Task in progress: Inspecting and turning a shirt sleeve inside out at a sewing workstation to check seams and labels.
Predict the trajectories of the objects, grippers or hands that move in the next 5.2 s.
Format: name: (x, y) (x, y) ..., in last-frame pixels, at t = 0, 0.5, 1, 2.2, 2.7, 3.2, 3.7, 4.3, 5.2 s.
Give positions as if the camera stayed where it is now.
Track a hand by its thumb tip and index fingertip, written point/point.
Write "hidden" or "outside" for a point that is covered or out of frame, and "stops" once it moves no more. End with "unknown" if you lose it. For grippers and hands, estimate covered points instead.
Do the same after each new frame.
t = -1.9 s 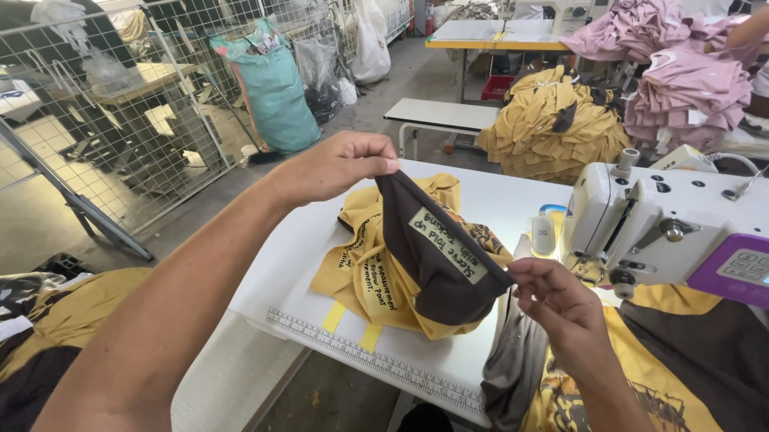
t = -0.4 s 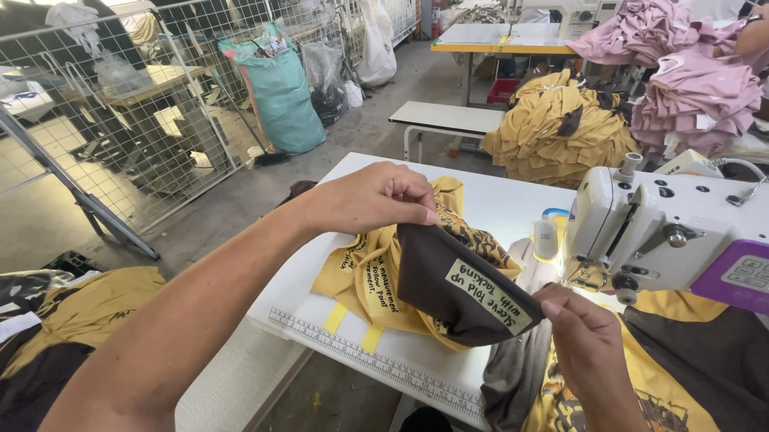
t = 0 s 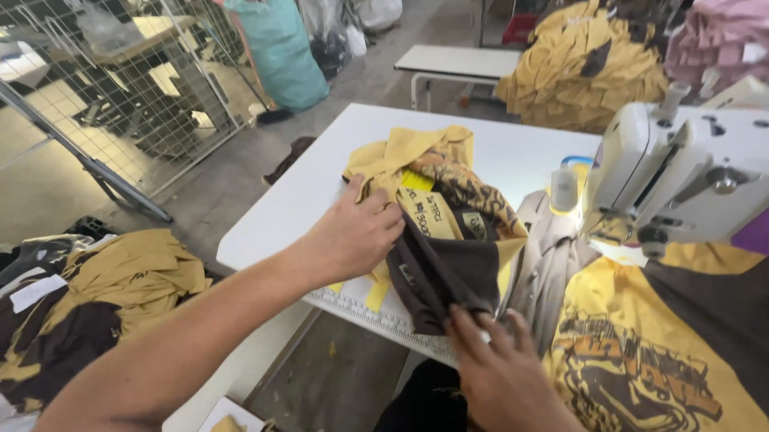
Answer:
yellow and brown shirt with tape labels: (433, 222) (432, 227) (422, 222) (421, 225) (422, 226) (425, 240) stops
left hand: (389, 238)/(390, 225) (382, 263)/(396, 234) (422, 283)/(419, 279) (447, 320)/(460, 291) (439, 320)/(441, 322) (416, 336)/(424, 335) (432, 330)/(427, 332) (475, 357)/(478, 360) (484, 340)/(480, 345)
right hand: (466, 374)/(446, 324) (459, 317)/(470, 306) (468, 309)/(454, 304) (463, 307)/(456, 314) (443, 339)/(452, 346) (498, 372)/(500, 377) (509, 370)/(512, 368) stops

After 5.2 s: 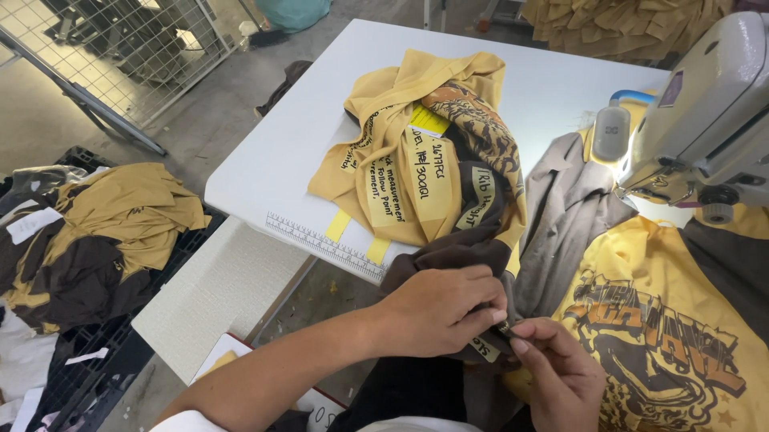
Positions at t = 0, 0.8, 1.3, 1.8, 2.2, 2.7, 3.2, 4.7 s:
yellow and brown shirt with tape labels: (435, 186) (439, 167) (436, 129) (435, 121) (434, 119) (435, 118) (437, 117) (436, 111)
left hand: (501, 312)/(494, 314) (493, 260)/(510, 238) (485, 194)/(521, 170) (494, 172)/(511, 157) (501, 168)/(502, 168) (495, 175)/(497, 170) (498, 171)/(496, 170) (492, 159)/(492, 165)
right hand: (520, 341)/(518, 334) (478, 300)/(487, 275) (533, 199)/(529, 179) (520, 175)/(507, 177) (520, 188)/(516, 180) (510, 184)/(506, 188) (516, 178)/(507, 179) (518, 186)/(520, 185)

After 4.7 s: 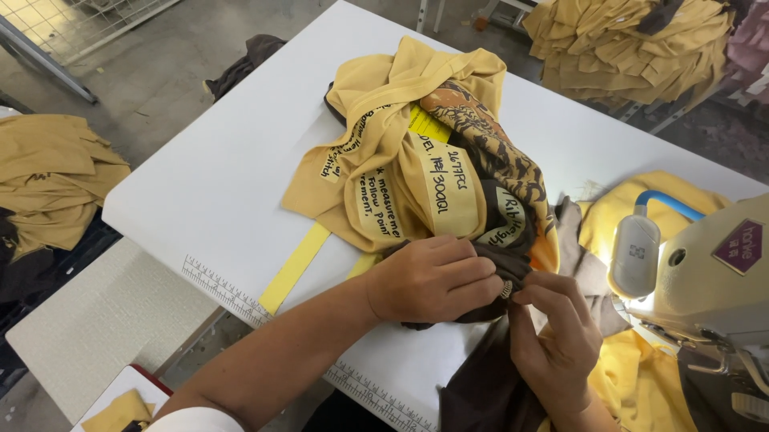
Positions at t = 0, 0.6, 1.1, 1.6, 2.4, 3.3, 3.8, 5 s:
yellow and brown shirt with tape labels: (429, 180) (434, 179) (432, 179) (431, 180) (434, 187) (434, 189) (437, 186) (276, 332)
left hand: (497, 278)/(494, 284) (496, 284)/(494, 287) (496, 303)/(498, 299) (494, 307)/(495, 304) (493, 286)/(494, 283) (501, 280)/(499, 281) (484, 235)/(473, 211) (416, 281)/(426, 311)
right hand: (517, 295)/(521, 299) (516, 297)/(520, 299) (515, 306)/(513, 312) (515, 306)/(519, 318) (513, 292)/(512, 290) (519, 288)/(512, 299) (537, 283)/(534, 265) (422, 411)/(431, 336)

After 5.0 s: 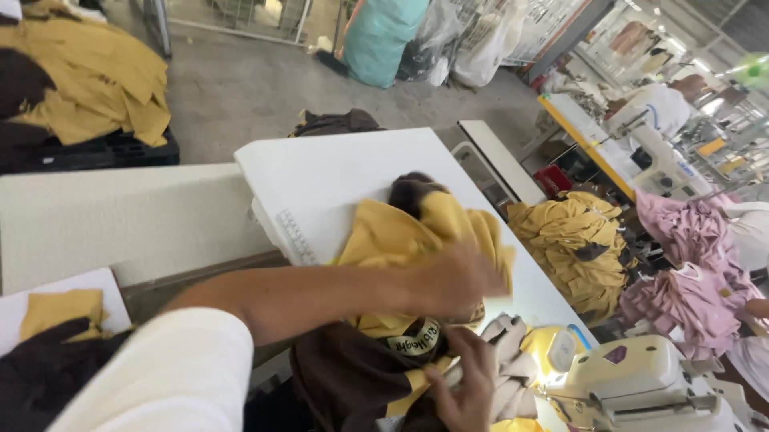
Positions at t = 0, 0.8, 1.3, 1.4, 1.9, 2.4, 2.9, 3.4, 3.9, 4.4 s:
yellow and brown shirt with tape labels: (402, 258) (474, 243) (462, 268) (462, 268) (462, 259) (474, 267) (495, 275) (502, 273) (501, 276) (485, 276)
left hand: (469, 279)/(467, 297) (551, 178)/(555, 195) (386, 306)/(381, 311) (391, 301)/(383, 307) (444, 280)/(448, 277) (420, 280)/(418, 285) (457, 309)/(456, 316) (433, 260)/(436, 270) (444, 273)/(437, 284) (481, 349)/(486, 316)
right hand: (424, 367)/(445, 326) (447, 293)/(456, 285) (447, 390)/(449, 376) (430, 351)/(455, 342) (532, 357)/(532, 359) (463, 366)/(481, 349) (526, 342)/(520, 344) (525, 379)/(525, 381) (471, 335)/(477, 317) (497, 351)/(485, 350)

